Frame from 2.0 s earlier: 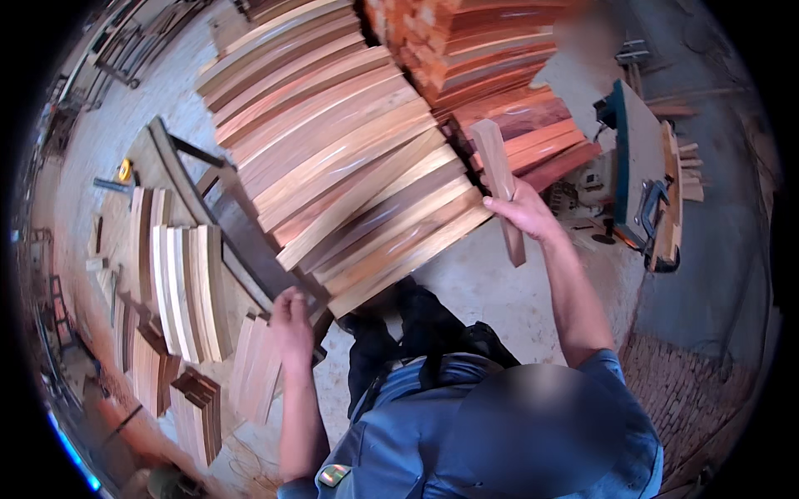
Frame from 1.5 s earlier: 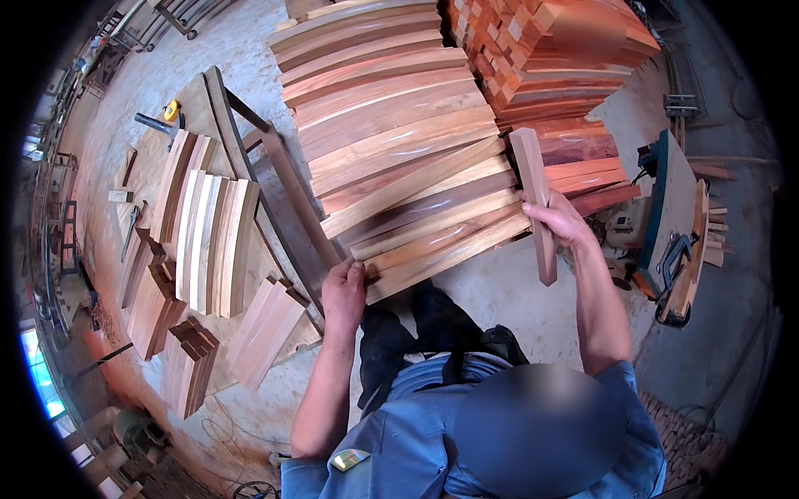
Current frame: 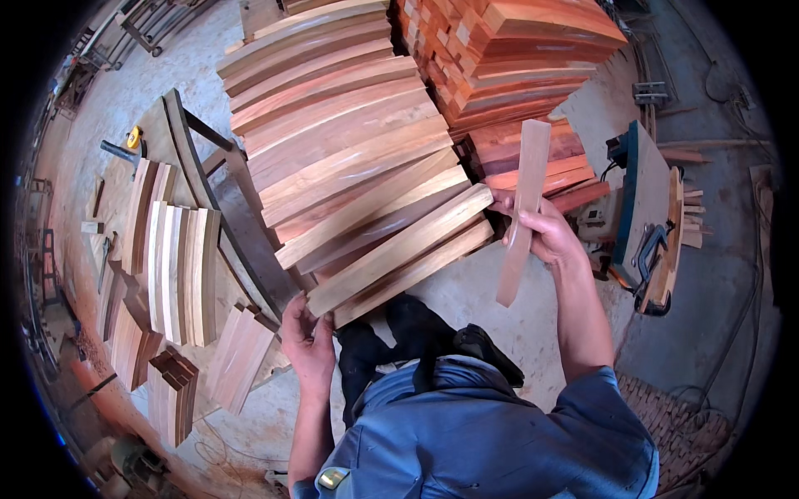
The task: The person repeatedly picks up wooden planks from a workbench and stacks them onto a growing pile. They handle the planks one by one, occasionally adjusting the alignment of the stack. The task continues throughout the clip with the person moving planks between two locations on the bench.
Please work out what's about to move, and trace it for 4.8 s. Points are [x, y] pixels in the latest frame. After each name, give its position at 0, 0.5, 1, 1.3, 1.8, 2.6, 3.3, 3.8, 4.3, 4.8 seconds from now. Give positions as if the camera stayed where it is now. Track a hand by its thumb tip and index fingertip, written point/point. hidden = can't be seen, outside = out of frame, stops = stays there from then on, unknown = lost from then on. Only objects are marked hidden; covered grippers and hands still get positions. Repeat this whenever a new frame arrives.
pinkish-brown wooden plank: [524, 210] [520, 209] [510, 222] [518, 225] [536, 242] [481, 239] [505, 256] [516, 236] [504, 231] [529, 240]
pale yellow wooden plank: [399, 249] [399, 252] [401, 259] [404, 258] [287, 277] [249, 301] [198, 276] [195, 284] stops
pale yellow wooden plank: [417, 273] [417, 273] [415, 274] [414, 273] [311, 271] [259, 302] [210, 278] [208, 285] stops
left hand: [325, 318]/[306, 298] [322, 315]/[305, 297] [332, 311]/[308, 296] [400, 297]/[387, 255] [278, 327]/[312, 292] [255, 332]/[246, 316] [205, 292]/[181, 282] [338, 323]/[311, 294] [338, 309]/[312, 284] [394, 301]/[383, 260]
right hand: [518, 211]/[503, 198] [511, 216]/[497, 192] [497, 227]/[489, 211] [507, 223]/[500, 210] [528, 246]/[516, 229] [472, 243]/[467, 229] [497, 251]/[492, 242] [499, 232]/[505, 217] [487, 232]/[487, 218] [518, 235]/[515, 223]

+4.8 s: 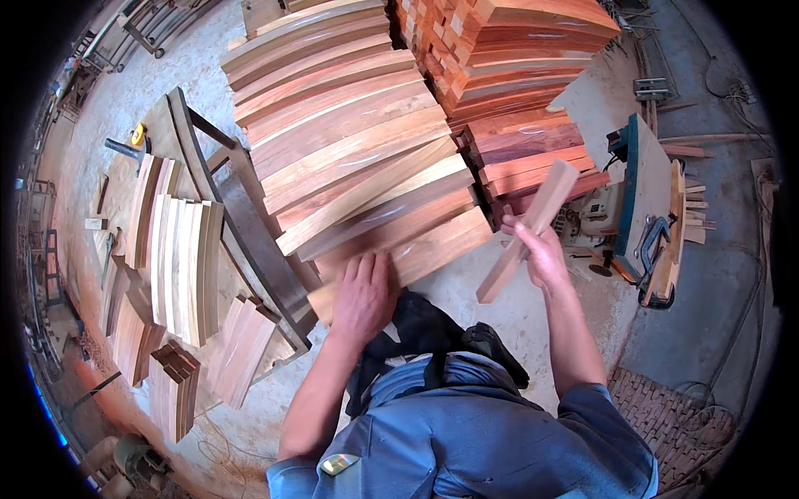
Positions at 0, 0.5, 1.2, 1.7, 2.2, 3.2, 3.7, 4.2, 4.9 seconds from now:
pinkish-brown wooden plank: [529, 230] [513, 232] [323, 273] [206, 323] [222, 310] [211, 319] [210, 326] [212, 329] [219, 317]
orange-brown plank with mortise: [407, 269] [224, 300] [195, 337] [208, 337] [208, 349] [215, 327] [214, 330] [216, 336] [200, 340]
orange-brown wooden plank: [401, 256] [238, 288] [203, 325] [212, 332] [220, 316] [214, 324] [212, 328] [212, 341] [212, 335]
left hand: [394, 290]/[383, 249] [213, 333]/[243, 296] [181, 370]/[205, 330] [193, 371]/[213, 331] [193, 364]/[203, 346] [201, 342]/[208, 333] [206, 347]/[205, 336] [209, 358]/[203, 342] [186, 355]/[192, 344]
right hand: [519, 224]/[516, 214] [506, 225]/[503, 216] [307, 290]/[312, 272] [204, 345]/[203, 335] [214, 318]/[208, 312] [203, 335]/[204, 325] [201, 339]/[201, 328] [206, 346]/[207, 334] [213, 326]/[208, 315]

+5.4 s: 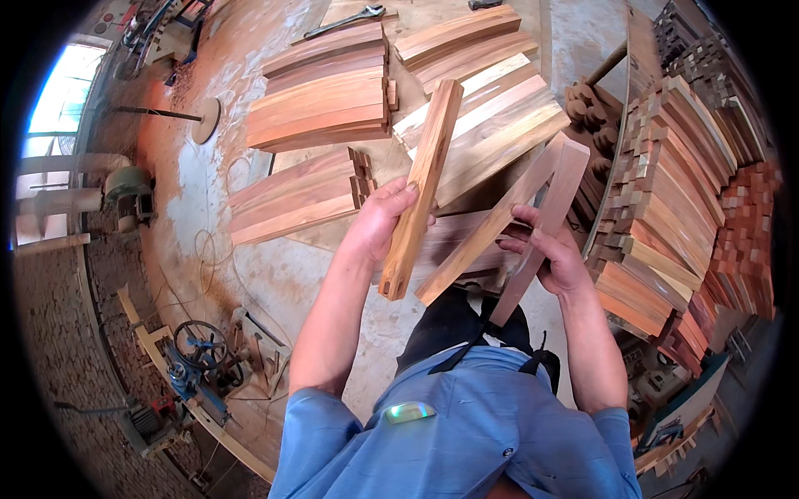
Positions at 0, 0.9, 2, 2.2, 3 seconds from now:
pinkish-brown wooden plank: [543, 231] [517, 223] [596, 253] [598, 255] [629, 327]
orange-brown plank with mortise: [421, 190] [479, 201] [350, 208] [408, 235] [511, 197]
orange-brown wooden plank: [489, 225] [489, 203] [289, 178] stops
left hand: [415, 186]/[428, 184] [459, 257]/[439, 219] [327, 248]/[319, 225] [379, 273]/[374, 253] [512, 201]/[516, 199]
right hand: [533, 231]/[512, 209] [496, 236]/[490, 204] [591, 247]/[583, 221] [591, 252]/[585, 224] [611, 327]/[620, 299]

